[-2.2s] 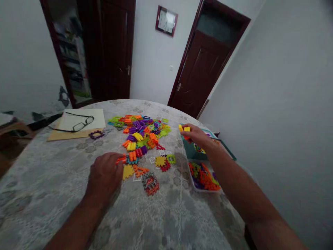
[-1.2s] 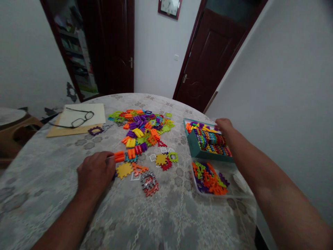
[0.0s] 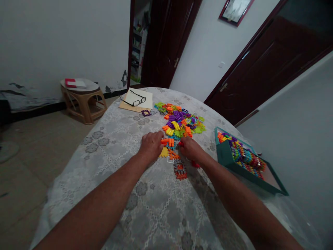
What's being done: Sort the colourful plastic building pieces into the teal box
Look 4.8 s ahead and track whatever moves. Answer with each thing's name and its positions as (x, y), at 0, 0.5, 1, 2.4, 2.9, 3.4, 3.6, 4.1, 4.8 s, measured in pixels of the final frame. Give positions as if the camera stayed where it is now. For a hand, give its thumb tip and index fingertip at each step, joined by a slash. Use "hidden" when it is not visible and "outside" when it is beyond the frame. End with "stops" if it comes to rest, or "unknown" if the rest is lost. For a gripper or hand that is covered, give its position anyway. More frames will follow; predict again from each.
bunch of red and orange ridged pieces: (176, 143) (167, 142) (180, 136) (247, 135) hidden hidden hidden hidden hidden
orange ridged building piece: (164, 141) (164, 142) (169, 134) hidden hidden hidden hidden hidden hidden
purple toothed square piece: (154, 149) (154, 149) (154, 149) (154, 149) (154, 149) (154, 149) (154, 149) (156, 149) (167, 157)
grey toothed square frame: (180, 167) (180, 167) (180, 167) (180, 167) (180, 167) (180, 167) (180, 167) (178, 166) (168, 162)
left hand: (161, 144)/(163, 139) (162, 143)/(162, 142) (169, 137)/(168, 135) (166, 136)/(162, 137) (163, 137)/(160, 139) (161, 132)/(161, 134) (154, 130)/(155, 130) (154, 152)/(154, 146) (167, 157)/(169, 160)
right hand: (182, 146)/(181, 145) (172, 144)/(166, 143) (176, 140)/(178, 139) (239, 135)/(240, 135) unknown

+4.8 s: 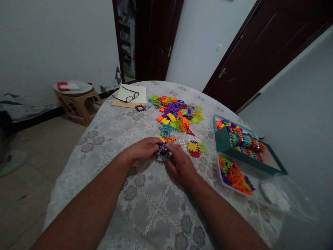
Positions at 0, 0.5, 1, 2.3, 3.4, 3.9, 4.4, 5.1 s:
purple toothed square piece: (163, 149) (165, 148) (164, 150) (165, 152) (168, 152) stops
grey toothed square frame: (163, 153) (167, 151) (166, 153) (167, 154) stops
yellow toothed square plate: (193, 147) (193, 147) (193, 147) (191, 145) (173, 149) stops
red toothed square piece: (195, 153) (195, 153) (195, 153) (195, 153) (195, 153) (195, 153) (190, 152) (176, 150)
left hand: (161, 149)/(164, 151) (165, 154)/(164, 152) (165, 157)/(165, 155) (167, 155)/(171, 153) (168, 154)/(172, 149) (168, 156)/(176, 144) (168, 156)/(173, 153) (169, 156)/(171, 154)
right hand: (169, 160)/(165, 146) (174, 154)/(177, 145) (178, 155)/(177, 144) (189, 149)/(191, 139) (179, 154)/(170, 151) (179, 151)/(172, 149) (187, 150)/(189, 147) (178, 151)/(176, 154)

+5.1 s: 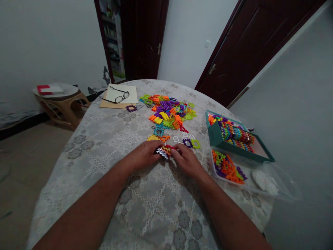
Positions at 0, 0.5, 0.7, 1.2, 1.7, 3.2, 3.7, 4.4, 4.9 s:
purple toothed square piece: (162, 153) (162, 153) (163, 152) (165, 150) (169, 150) hidden hidden hidden hidden
grey toothed square frame: (163, 153) (163, 153) (164, 152) (166, 150) (170, 149) hidden hidden hidden hidden
orange toothed square piece: (165, 151) (164, 151) (164, 151) (167, 149) (171, 147) hidden hidden hidden hidden
yellow toothed square plate: (166, 150) (165, 151) (165, 150) (167, 149) (172, 146) hidden hidden hidden hidden
red toothed square piece: (170, 148) (166, 149) (165, 149) (170, 148) (176, 146) hidden hidden hidden hidden
left hand: (163, 155)/(165, 152) (160, 155)/(167, 149) (160, 153)/(169, 143) (164, 152)/(169, 143) (170, 154)/(172, 141) (168, 154)/(170, 150) (163, 144)/(163, 141) (138, 133)/(140, 128) (156, 147)/(158, 133)
right hand: (172, 149)/(171, 152) (164, 161)/(164, 149) (165, 161)/(164, 149) (166, 157)/(165, 144) (173, 156)/(170, 147) (229, 138)/(232, 138) (237, 135)/(234, 138) (214, 150)/(210, 148) (173, 193)/(168, 193)

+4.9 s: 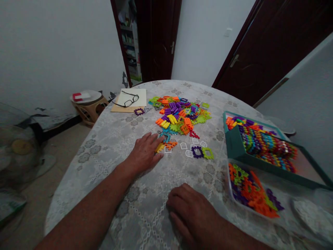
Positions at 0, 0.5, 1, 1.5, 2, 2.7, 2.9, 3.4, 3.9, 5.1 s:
yellow toothed square plate: (160, 147) (161, 154) (161, 162) (161, 156) (161, 151) stops
teal toothed square frame: (166, 139) (172, 160) (171, 169) (171, 153) (164, 155) (158, 148) (159, 147) (163, 150) stops
orange toothed frame piece: (171, 145) (179, 155) (175, 157) (175, 157) (174, 157) (174, 156) (176, 158) (169, 156) (166, 155) (164, 156)
left hand: (161, 154)/(164, 138) (165, 167)/(172, 159) (165, 171)/(176, 153) (161, 161)/(165, 153) (163, 159)/(166, 150) (157, 152)/(161, 148) (157, 151)/(160, 148) (161, 155)/(162, 152) stops
right hand: (174, 215)/(167, 214) (176, 198)/(168, 196) (178, 180)/(173, 171) (176, 160)/(173, 159) (166, 162)/(161, 156) (179, 157)/(175, 149) (180, 163)/(175, 154) (173, 159)/(172, 154) (171, 156)/(172, 158) (200, 159)/(200, 153)

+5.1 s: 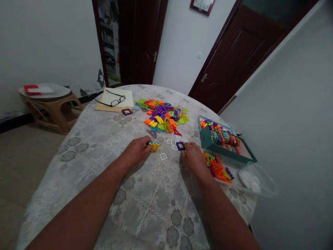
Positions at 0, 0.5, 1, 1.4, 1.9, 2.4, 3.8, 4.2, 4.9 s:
purple toothed square frame: (181, 146) (179, 146) (168, 145) (156, 146) (155, 145) (154, 144) (154, 140) (152, 142) (152, 143)
lime green toothed square frame: (188, 145) hidden hidden hidden (158, 141) (157, 142) (155, 140) (151, 141) (153, 142)
left hand: (151, 147)/(152, 147) (152, 151)/(154, 150) (153, 153)/(157, 148) (151, 152)/(156, 148) (150, 152)/(155, 147) (150, 150)/(153, 143) (148, 147)/(152, 145) (150, 146)/(151, 145) (147, 148)/(153, 137)
right hand: (184, 151)/(183, 147) (185, 151)/(182, 149) (174, 149)/(171, 148) (163, 145)/(160, 148) (161, 140)/(160, 140) (160, 143)/(160, 142) (162, 134)/(155, 132) (155, 140)/(153, 133) (152, 147)/(149, 141)

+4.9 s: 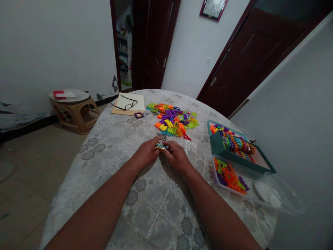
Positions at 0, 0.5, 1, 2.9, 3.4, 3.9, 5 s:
left hand: (157, 151)/(164, 140) (156, 147)/(159, 136) (157, 142)/(160, 139) (164, 148)/(163, 146) (164, 149)/(164, 146) (164, 149)/(164, 147) (156, 148)/(157, 145)

